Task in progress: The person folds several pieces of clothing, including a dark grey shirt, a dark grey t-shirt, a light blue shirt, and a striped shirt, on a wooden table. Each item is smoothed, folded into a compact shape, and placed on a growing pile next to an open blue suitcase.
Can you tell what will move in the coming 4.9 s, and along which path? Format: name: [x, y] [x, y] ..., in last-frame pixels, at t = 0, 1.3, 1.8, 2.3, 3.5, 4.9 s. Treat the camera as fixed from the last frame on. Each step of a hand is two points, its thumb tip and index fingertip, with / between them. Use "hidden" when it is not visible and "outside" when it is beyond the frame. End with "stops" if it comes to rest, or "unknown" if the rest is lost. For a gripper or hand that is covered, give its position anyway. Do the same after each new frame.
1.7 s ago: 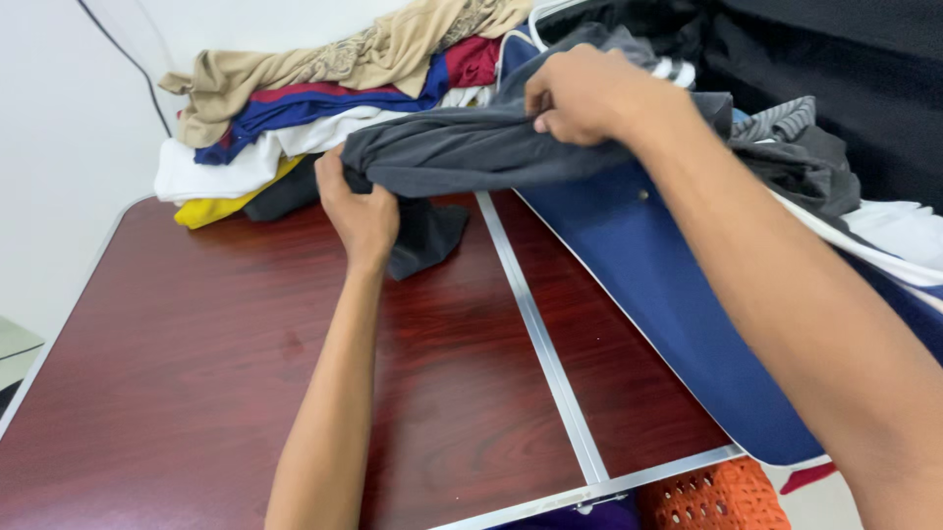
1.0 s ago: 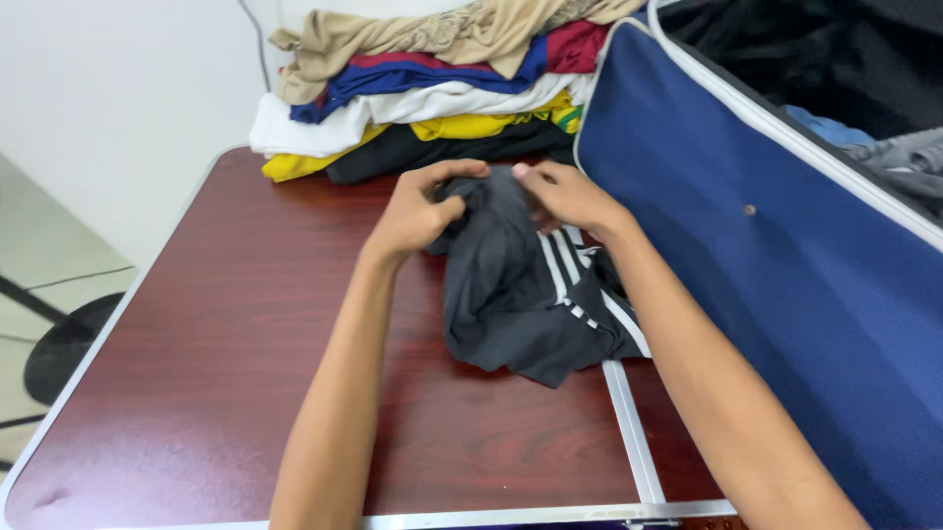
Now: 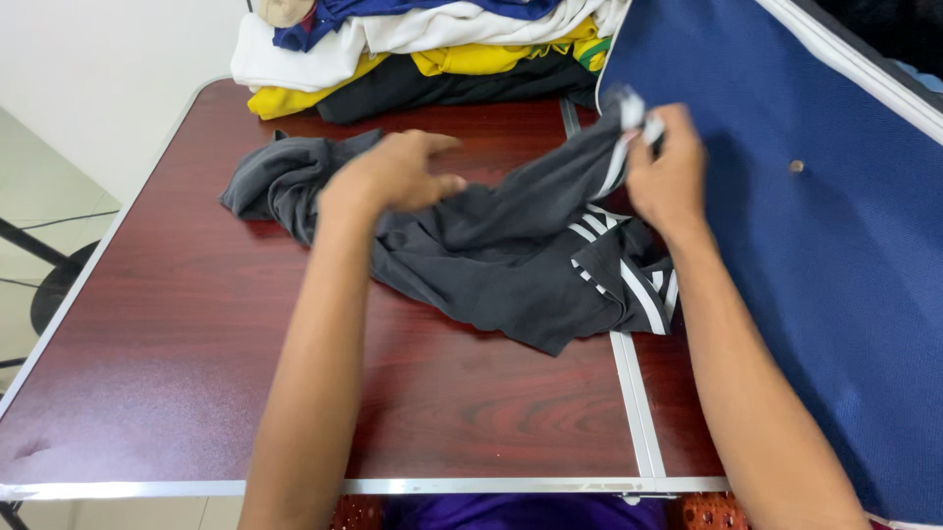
dark grey shirt with white stripes: [471, 250] [486, 209] [456, 201] [451, 208] [448, 203] [454, 198]
left hand: [457, 190]/[450, 144] [475, 62]/[453, 48] [565, 169]/[568, 155] [526, 225]/[528, 192] [532, 204]/[553, 164] [567, 202]/[565, 146]
right hand: [633, 130]/[648, 126] [596, 272]/[585, 263] [633, 207]/[630, 190] [600, 205]/[645, 169] [662, 174]/[667, 167] [608, 221]/[608, 170]

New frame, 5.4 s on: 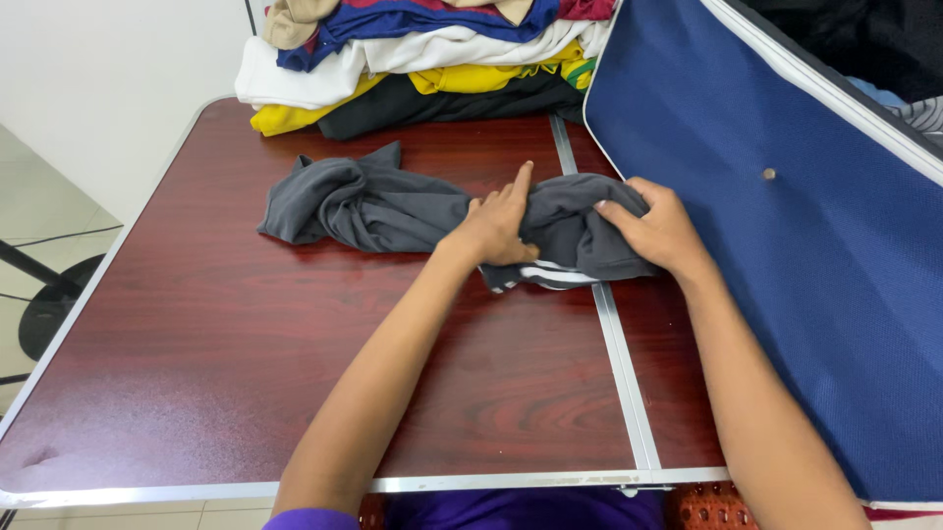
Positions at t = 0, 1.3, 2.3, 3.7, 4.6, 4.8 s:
dark grey shirt with white stripes: [449, 218] [473, 213] [455, 224] [438, 203] stops
left hand: [536, 259]/[526, 160] [374, 214]/[411, 183] [326, 280]/[348, 215] [308, 229]/[298, 209] [348, 245]/[351, 199] [337, 210]/[342, 187]
right hand: [600, 206]/[606, 206] [584, 235]/[595, 201] [567, 267]/[555, 204] [559, 215]/[572, 182] [556, 224]/[574, 186] [557, 227]/[573, 189]

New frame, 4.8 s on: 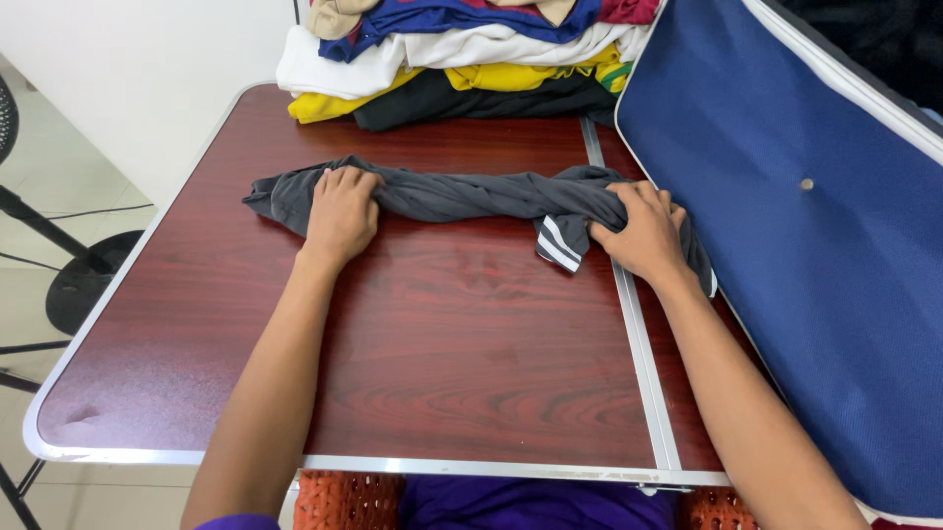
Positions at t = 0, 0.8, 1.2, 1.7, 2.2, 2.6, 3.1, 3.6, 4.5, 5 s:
dark grey shirt with white stripes: [471, 196] [471, 200] [471, 194] [478, 193] [498, 192] [480, 186] [483, 198] [483, 206] [508, 195] [499, 198]
left hand: [371, 201]/[377, 178] [363, 220]/[356, 172] [365, 177]/[351, 167] [542, 266]/[539, 222] [509, 218]/[491, 201] [518, 231]/[510, 207] [460, 212]/[453, 182] [415, 201]/[417, 175] [492, 229]/[497, 220] [502, 244]/[488, 185]
right hand: [589, 230]/[607, 192] [613, 248]/[599, 193] [610, 233]/[618, 190] [610, 224]/[617, 196] [610, 224]/[622, 187] [593, 270]/[602, 215] [624, 256]/[626, 218] [640, 265]/[640, 234] [643, 226]/[632, 213] [613, 258]/[622, 220]

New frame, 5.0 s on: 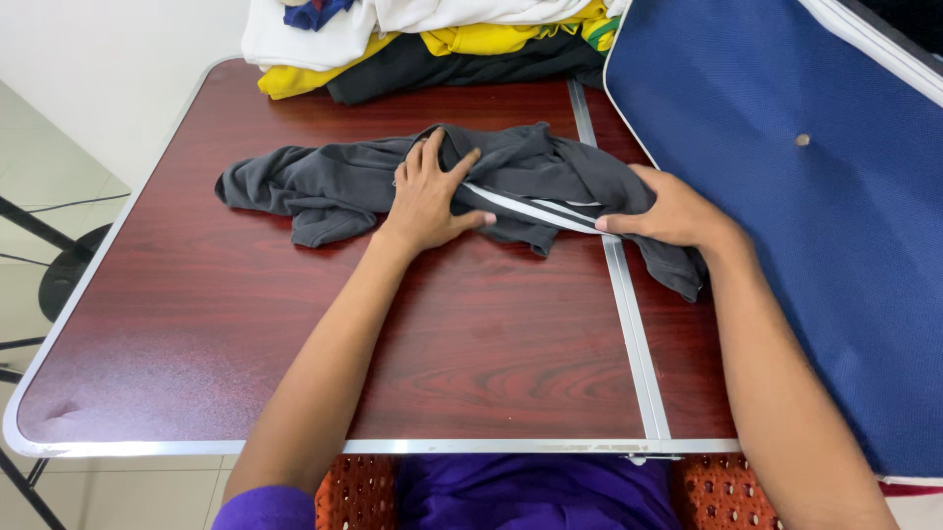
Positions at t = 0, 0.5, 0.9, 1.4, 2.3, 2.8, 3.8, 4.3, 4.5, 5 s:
dark grey shirt with white stripes: [486, 171] [486, 172] [489, 175] [486, 173] [453, 166] [445, 153] [461, 144] outside outside outside
left hand: [491, 218]/[474, 157] [466, 152]/[440, 159] [486, 224]/[473, 163] [488, 175]/[467, 168] [423, 185]/[428, 138] [345, 167]/[346, 134] [354, 92]/[347, 104] unknown
right hand: [605, 228]/[614, 188] [633, 203]/[624, 156] [592, 211]/[589, 172] [549, 229]/[546, 114] [532, 155]/[529, 131] [543, 175]/[530, 128] [559, 189]/[563, 149] outside outside outside

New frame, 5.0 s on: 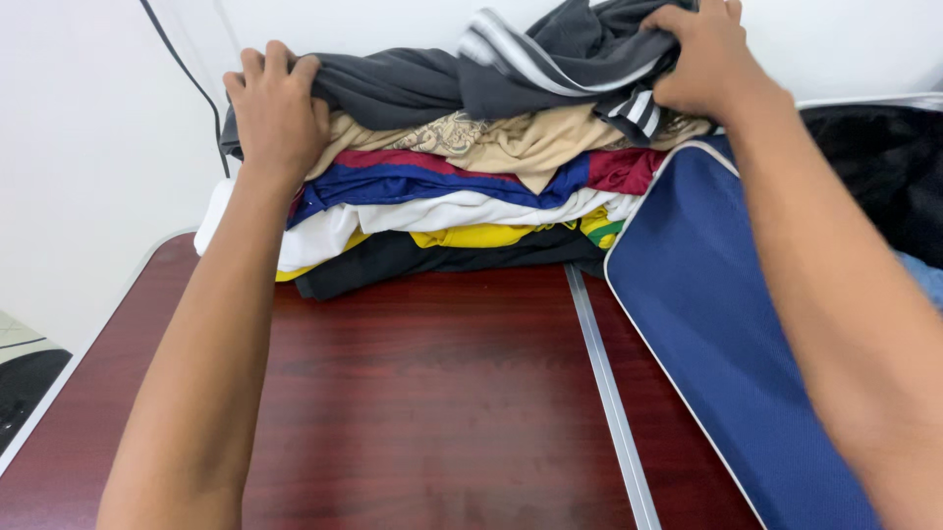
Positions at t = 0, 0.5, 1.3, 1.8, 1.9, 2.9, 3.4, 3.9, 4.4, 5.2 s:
dark grey shirt with white stripes: [471, 81] [481, 83] [479, 89] [485, 86] [490, 85] [516, 80] [505, 91] [491, 97] [487, 102] [499, 102]
left hand: [306, 105]/[308, 73] [337, 109]/[304, 88] [386, 135]/[373, 98] [438, 180]/[450, 125] [492, 224]/[526, 164] [505, 53]/[522, 21] [489, 74]/[477, 47] [482, 108]/[471, 50] [486, 115]/[477, 85] [615, 140]/[601, 139]
right hand: [657, 83]/[648, 30] [556, 103]/[617, 44] [531, 141]/[520, 80] [558, 147]/[524, 93] [572, 145]/[533, 103] [569, 71]/[568, 49] [547, 89]/[542, 37] [514, 122]/[504, 50] [510, 129]/[494, 90] [640, 150]/[636, 145]

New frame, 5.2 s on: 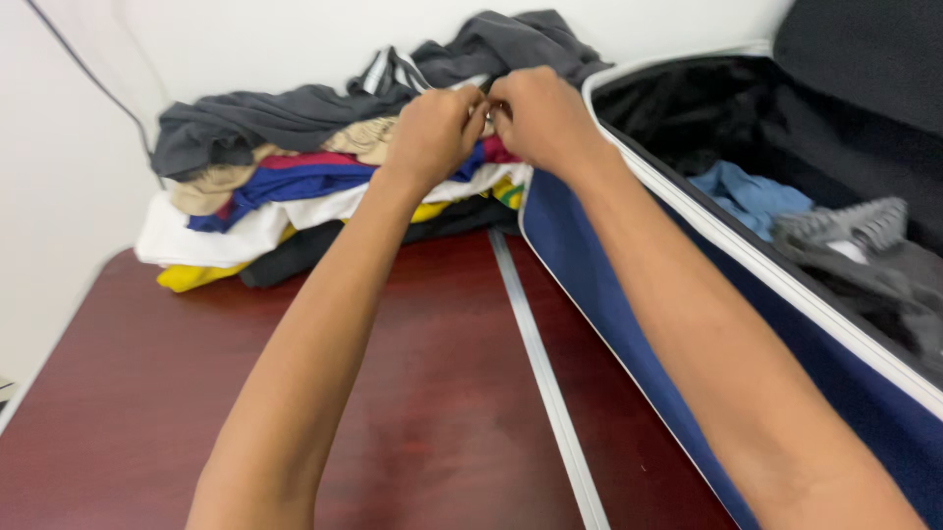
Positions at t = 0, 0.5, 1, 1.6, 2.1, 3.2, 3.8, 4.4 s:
dark grey shirt with white stripes: [390, 88] [322, 95] stops
dark grey printed t-shirt: [869, 287] [869, 287] [869, 287] [869, 285] [925, 263] [676, 220] [604, 261] [520, 290]
left hand: [483, 107]/[473, 108] [624, 135]/[628, 119] [857, 231]/[819, 219] [866, 284]/[830, 288] [878, 266]/[824, 125] [552, 208]/[562, 206] [409, 282]/[420, 259] [326, 255]/[361, 258]
right hand: [500, 111]/[498, 109] [649, 80]/[659, 82] [845, 165]/[847, 151] [913, 321]/[843, 268] [922, 143]/[904, 163] [799, 212]/[831, 204] [672, 158]/[691, 166] [593, 290]/[581, 199]

